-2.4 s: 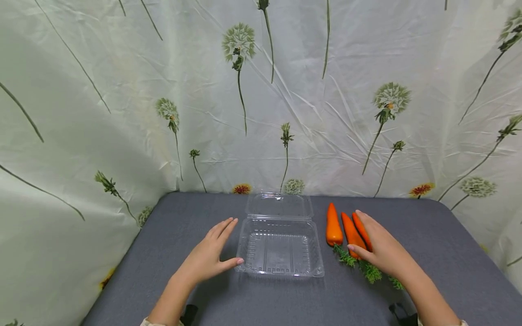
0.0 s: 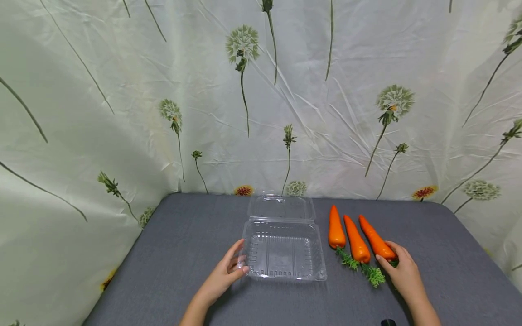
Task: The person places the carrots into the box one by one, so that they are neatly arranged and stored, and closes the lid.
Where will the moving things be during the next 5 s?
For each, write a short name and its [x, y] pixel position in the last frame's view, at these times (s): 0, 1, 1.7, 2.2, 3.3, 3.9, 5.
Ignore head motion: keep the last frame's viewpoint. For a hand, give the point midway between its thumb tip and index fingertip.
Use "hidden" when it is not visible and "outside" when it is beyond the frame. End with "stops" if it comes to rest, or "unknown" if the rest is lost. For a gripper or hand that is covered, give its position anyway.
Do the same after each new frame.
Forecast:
orange carrot with green leaves: [378, 241] [382, 237] [372, 226] [352, 221] [300, 225] [284, 228] [279, 237]
right hand: [381, 251] [391, 245] [384, 231] [367, 228] [316, 226] [299, 227] [290, 232]

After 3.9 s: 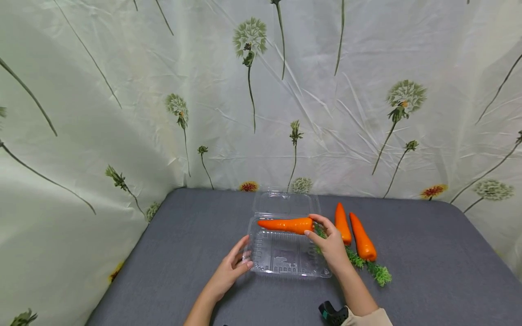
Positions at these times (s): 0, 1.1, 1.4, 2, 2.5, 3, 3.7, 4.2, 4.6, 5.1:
orange carrot with green leaves: [290, 225] [285, 234] stops
right hand: [305, 224] [296, 229] [297, 230] [298, 233] [295, 232] [295, 230] [301, 223] [315, 223] [330, 225] [344, 231]

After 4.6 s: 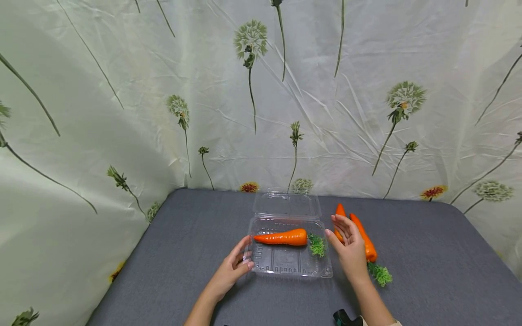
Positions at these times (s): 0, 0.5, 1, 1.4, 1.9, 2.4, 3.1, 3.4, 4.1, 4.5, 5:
orange carrot with green leaves: [367, 242] [367, 242] [355, 236] [363, 239] [370, 239] [371, 239] [372, 241] [372, 240] [372, 234] [367, 232] [356, 227]
right hand: [330, 225] [344, 232] [354, 237] [362, 242] [380, 246] [381, 249] [380, 253] [382, 250] [384, 245] [381, 241] [372, 236]

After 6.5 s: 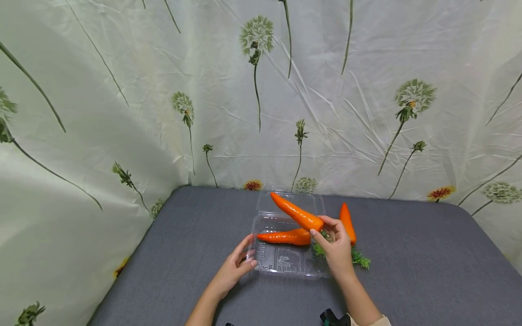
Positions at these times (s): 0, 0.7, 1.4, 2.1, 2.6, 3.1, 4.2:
orange carrot with green leaves: [300, 215] [297, 219] [296, 229] [293, 239] [293, 245] stops
right hand: [314, 225] [312, 230] [313, 238] [308, 242] [305, 246] [301, 248] [310, 235]

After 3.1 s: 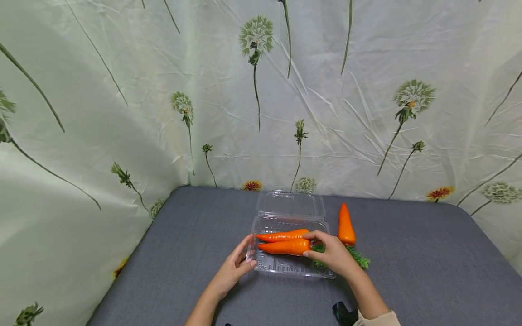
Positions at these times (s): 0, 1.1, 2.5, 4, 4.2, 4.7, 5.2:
orange carrot with green leaves: [346, 226] [346, 226] [345, 226] [345, 218] [343, 214] [331, 207] [311, 209]
right hand: [300, 248] [310, 235] [347, 230] [347, 228] [345, 225] [334, 222] [315, 224]

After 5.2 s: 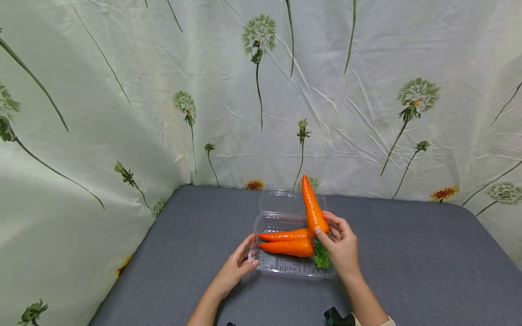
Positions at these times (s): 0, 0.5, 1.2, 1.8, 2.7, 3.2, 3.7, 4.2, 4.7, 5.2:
orange carrot with green leaves: [314, 209] [300, 216] [307, 222] [305, 231] [299, 249] [296, 257] [294, 262] stops
right hand: [318, 224] [305, 230] [313, 235] [315, 245] [312, 254] [310, 257] [307, 259] [309, 255] [325, 230] [328, 210]

